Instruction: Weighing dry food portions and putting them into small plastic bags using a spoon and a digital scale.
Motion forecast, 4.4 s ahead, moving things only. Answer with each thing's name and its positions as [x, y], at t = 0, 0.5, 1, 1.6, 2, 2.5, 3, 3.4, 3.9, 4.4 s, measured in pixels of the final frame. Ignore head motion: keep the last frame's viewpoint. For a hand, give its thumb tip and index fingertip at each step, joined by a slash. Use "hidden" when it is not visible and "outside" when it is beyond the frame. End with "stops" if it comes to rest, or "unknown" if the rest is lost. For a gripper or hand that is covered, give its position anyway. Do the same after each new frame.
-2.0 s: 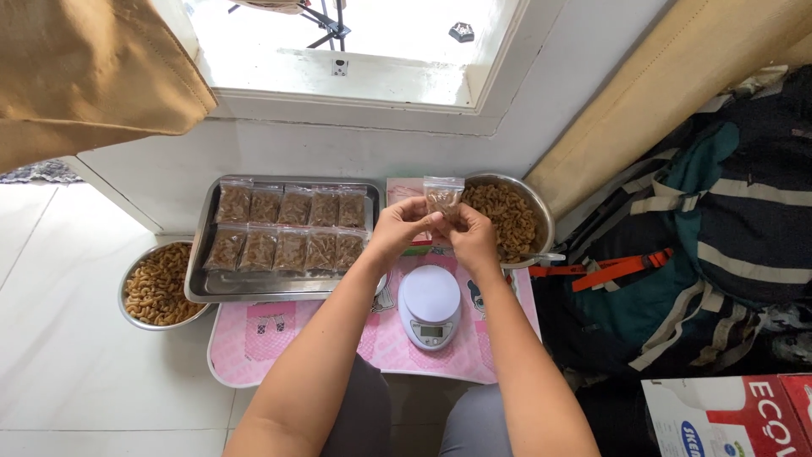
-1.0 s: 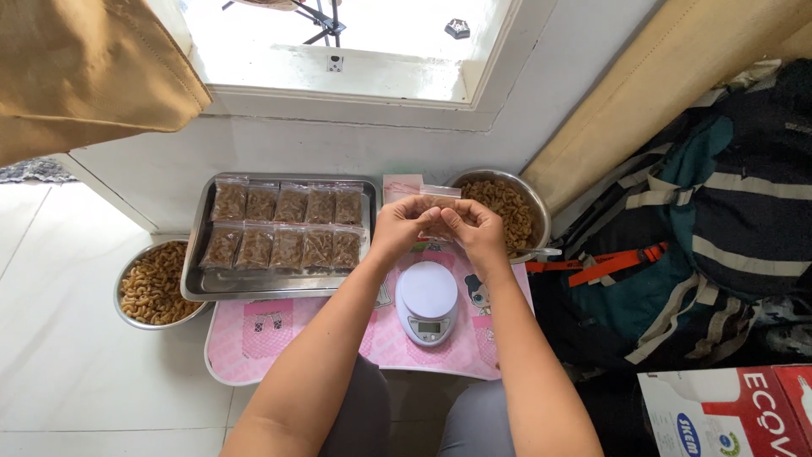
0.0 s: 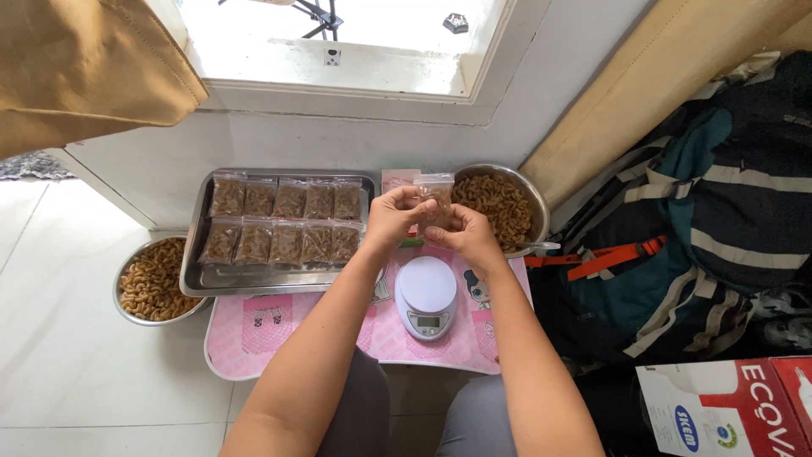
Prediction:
filled small zip bag: [434, 203] [427, 201] [429, 201] [428, 201] [426, 200] [433, 198] [427, 203] [409, 217] [379, 230] [339, 241]
left hand: [438, 203]/[429, 196] [433, 202]/[425, 193] [431, 201]/[423, 191] [433, 202]/[424, 191] [431, 200]/[422, 189] [432, 207]/[424, 182] [425, 208]/[418, 190] [412, 211]/[408, 206] [377, 234]/[375, 220] [337, 262]/[337, 247]
right hand: [418, 226]/[425, 212] [417, 224]/[423, 217] [417, 223]/[424, 217] [416, 223]/[428, 204] [415, 228]/[432, 198] [418, 224]/[440, 188] [422, 223]/[432, 204] [410, 209]/[413, 206] [378, 228]/[384, 219] [337, 248]/[344, 230]

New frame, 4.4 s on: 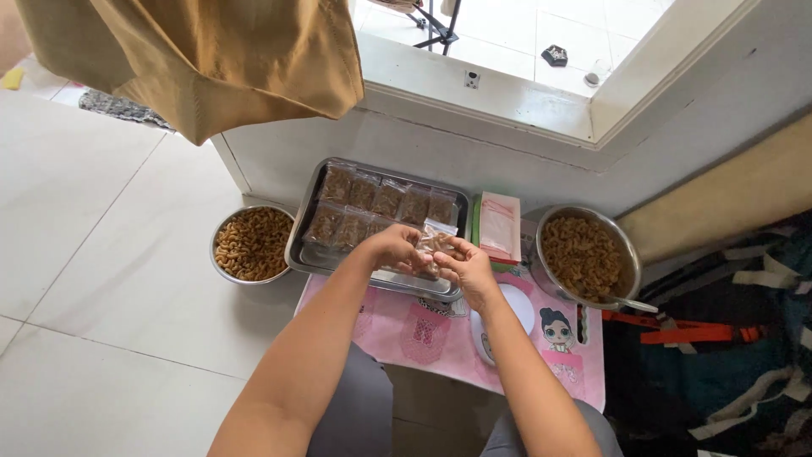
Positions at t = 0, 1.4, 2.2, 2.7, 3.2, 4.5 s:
filled small zip bag: [433, 246] [356, 190] [363, 186] stops
small clear zip bag: hidden hidden hidden [523, 225] [578, 249] [592, 247]
left hand: [429, 266]/[429, 252] [334, 197]/[333, 190] [440, 205]/[442, 197] [508, 215]/[503, 206] [564, 259]/[560, 254] [590, 267]/[589, 267]
right hand: [434, 254]/[440, 238] [359, 203]/[358, 181] [485, 248]/[486, 236] [551, 215]/[545, 222] [608, 244]/[596, 248] [605, 262]/[602, 253]

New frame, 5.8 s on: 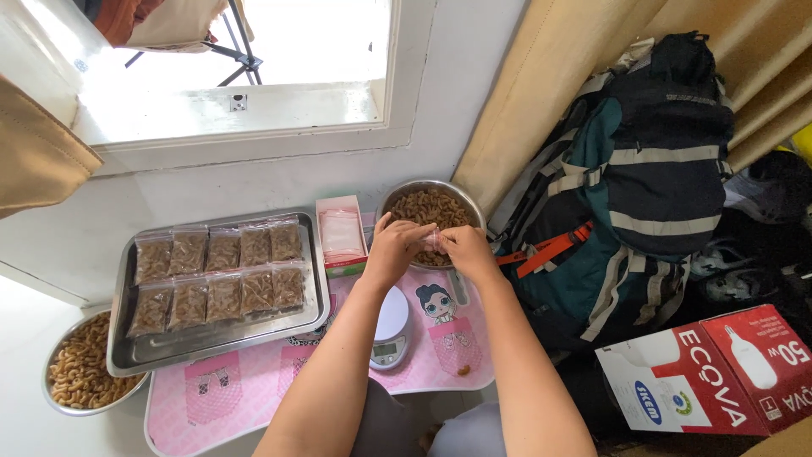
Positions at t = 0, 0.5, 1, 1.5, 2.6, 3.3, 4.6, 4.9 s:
small clear zip bag: [431, 239] [424, 241] [397, 221] [393, 219] [413, 232] [407, 226] stops
metal spoon: hidden hidden hidden [454, 238] [469, 219] stops
left hand: [423, 244]/[433, 226] [431, 256]/[432, 223] [411, 222]/[398, 204] [407, 224]/[390, 199] [425, 242]/[411, 215] [420, 232]/[406, 210] stops
right hand: [438, 231]/[436, 248] [431, 235]/[433, 244] [473, 247]/[472, 244] [455, 228]/[458, 231] [505, 210]/[499, 208] [493, 213]/[487, 212] [506, 209]/[499, 206] [503, 209]/[496, 206]

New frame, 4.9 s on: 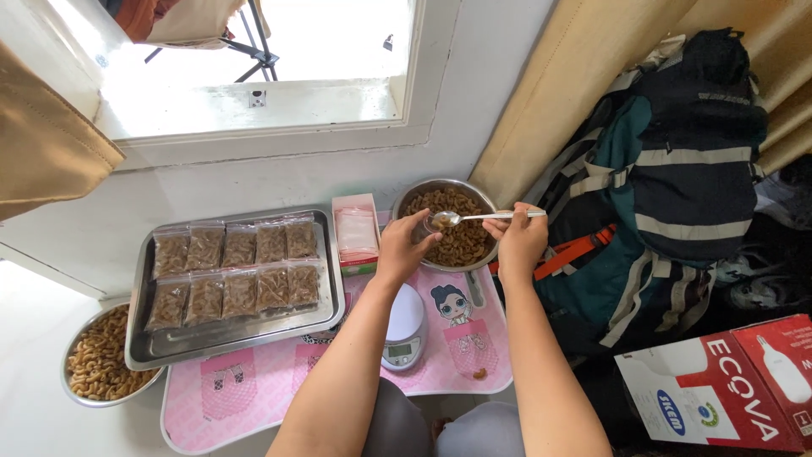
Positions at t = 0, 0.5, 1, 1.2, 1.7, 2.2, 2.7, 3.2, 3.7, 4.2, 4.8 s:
metal spoon: [485, 216] [487, 209] [481, 232] [473, 239] [476, 235] [488, 219] [487, 217] [485, 215] [494, 214] [473, 236] [478, 232]
left hand: [440, 236]/[427, 210] [439, 236]/[427, 211] [433, 226]/[419, 204] [430, 223]/[415, 200] [430, 223]/[415, 200] [439, 236]/[426, 209] [441, 238]/[428, 212] [439, 239]/[426, 212] [437, 233]/[424, 211] [427, 219]/[414, 199] [428, 224]/[414, 202]
right hand: [525, 210]/[517, 207] [526, 206]/[518, 203] [491, 225]/[484, 226] [482, 231]/[475, 231] [509, 230]/[502, 228] [524, 213]/[518, 208] [524, 212]/[518, 208] [521, 208]/[514, 204] [527, 211]/[521, 208] [477, 230]/[470, 231] [513, 226]/[505, 224]

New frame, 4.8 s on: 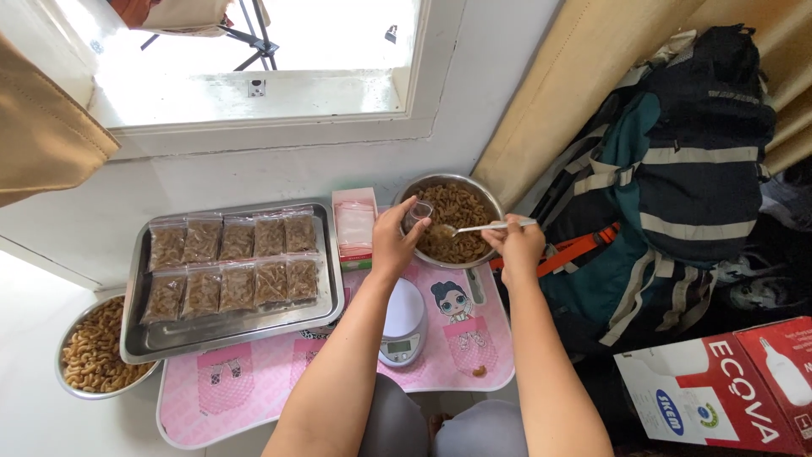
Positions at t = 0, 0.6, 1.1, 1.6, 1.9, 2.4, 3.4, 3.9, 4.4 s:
metal spoon: [480, 227] [486, 211] [486, 207] [475, 227] [470, 236] [477, 232] [487, 212] [486, 209] [483, 222]
left hand: [430, 219]/[415, 196] [438, 231]/[426, 207] [438, 231]/[427, 207] [433, 222]/[421, 200] [430, 217]/[416, 195] [431, 220]/[416, 197] [440, 232]/[429, 209] [440, 231]/[429, 209] [433, 223]/[422, 201]
right hand: [515, 222]/[507, 220] [526, 207]/[519, 202] [523, 201]/[515, 198] [478, 225]/[471, 224] [484, 228]/[477, 226] [511, 226]/[503, 224] [525, 206]/[519, 203] [523, 202]/[516, 200] [494, 217]/[488, 219]

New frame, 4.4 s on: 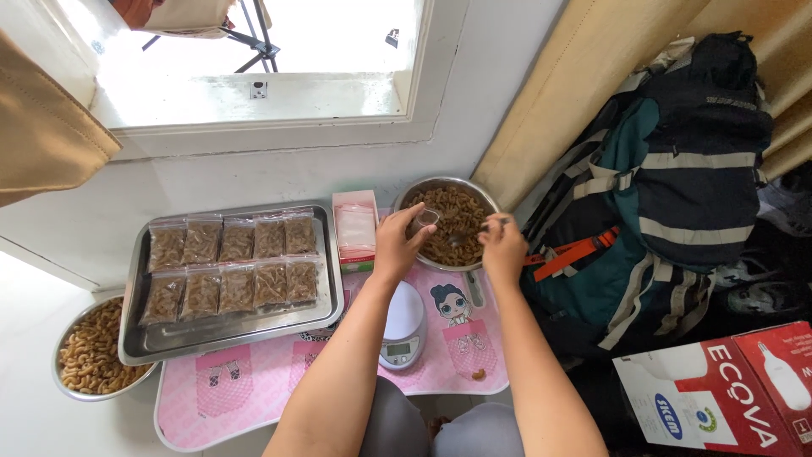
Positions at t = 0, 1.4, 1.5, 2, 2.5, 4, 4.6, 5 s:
metal spoon: [483, 225] [488, 216] [486, 216] [487, 213] [491, 209] [496, 220] [491, 215] [488, 213]
right hand: [494, 220]/[488, 222] [526, 213]/[519, 207] [525, 211]/[518, 206] [522, 209]/[516, 205] [527, 206]/[520, 203] [534, 217]/[527, 214] [527, 212]/[520, 207] [525, 208]/[518, 204]

